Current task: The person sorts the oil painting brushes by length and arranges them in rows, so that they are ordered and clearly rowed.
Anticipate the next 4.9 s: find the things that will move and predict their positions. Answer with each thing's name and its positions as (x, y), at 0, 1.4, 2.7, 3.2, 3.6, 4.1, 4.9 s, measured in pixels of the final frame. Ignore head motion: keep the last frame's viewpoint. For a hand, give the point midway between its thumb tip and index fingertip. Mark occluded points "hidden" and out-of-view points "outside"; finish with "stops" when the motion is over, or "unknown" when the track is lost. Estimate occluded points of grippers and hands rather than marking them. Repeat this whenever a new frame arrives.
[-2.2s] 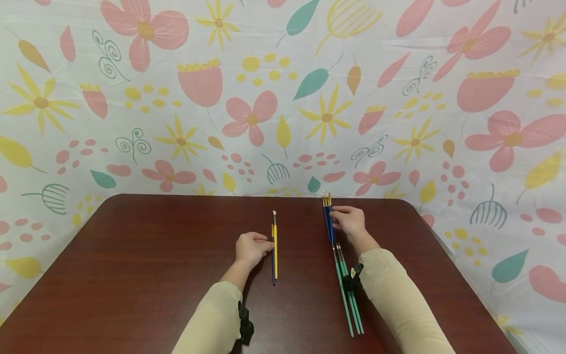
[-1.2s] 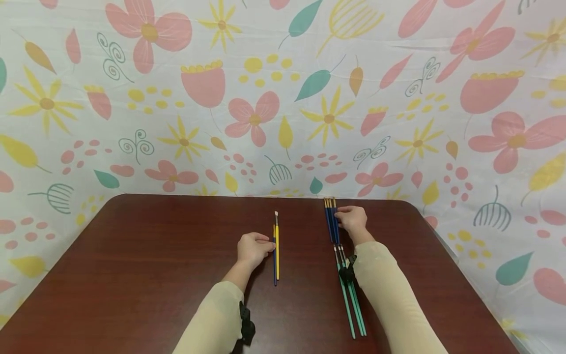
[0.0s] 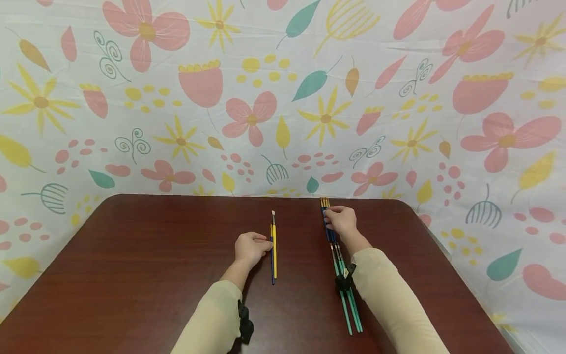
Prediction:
long yellow paintbrush: (274, 244) (274, 244) (274, 243) (275, 242) (281, 240) (290, 242) (312, 245)
right hand: (336, 209) (288, 232) (282, 233) (281, 233) (287, 230) (297, 230) (320, 232)

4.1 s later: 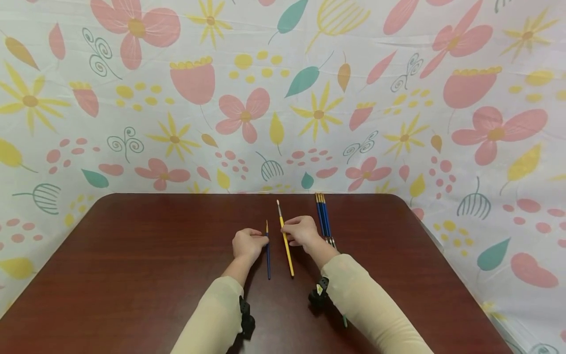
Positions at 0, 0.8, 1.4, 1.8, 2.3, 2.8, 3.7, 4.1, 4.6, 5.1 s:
long yellow paintbrush: (286, 238) (307, 240) (330, 252) (339, 261) (348, 272) (348, 278) stops
short blue paintbrush: (268, 250) (268, 248) (268, 248) (268, 248) (268, 248) (268, 248) (267, 248) (268, 246) (277, 240) (289, 232)
left hand: (274, 237) (274, 236) (274, 236) (274, 236) (274, 236) (275, 234) (275, 233) (277, 232) (285, 227) (297, 220)
right hand: (292, 226) (315, 228) (337, 238) (346, 246) (354, 259) (354, 265) stops

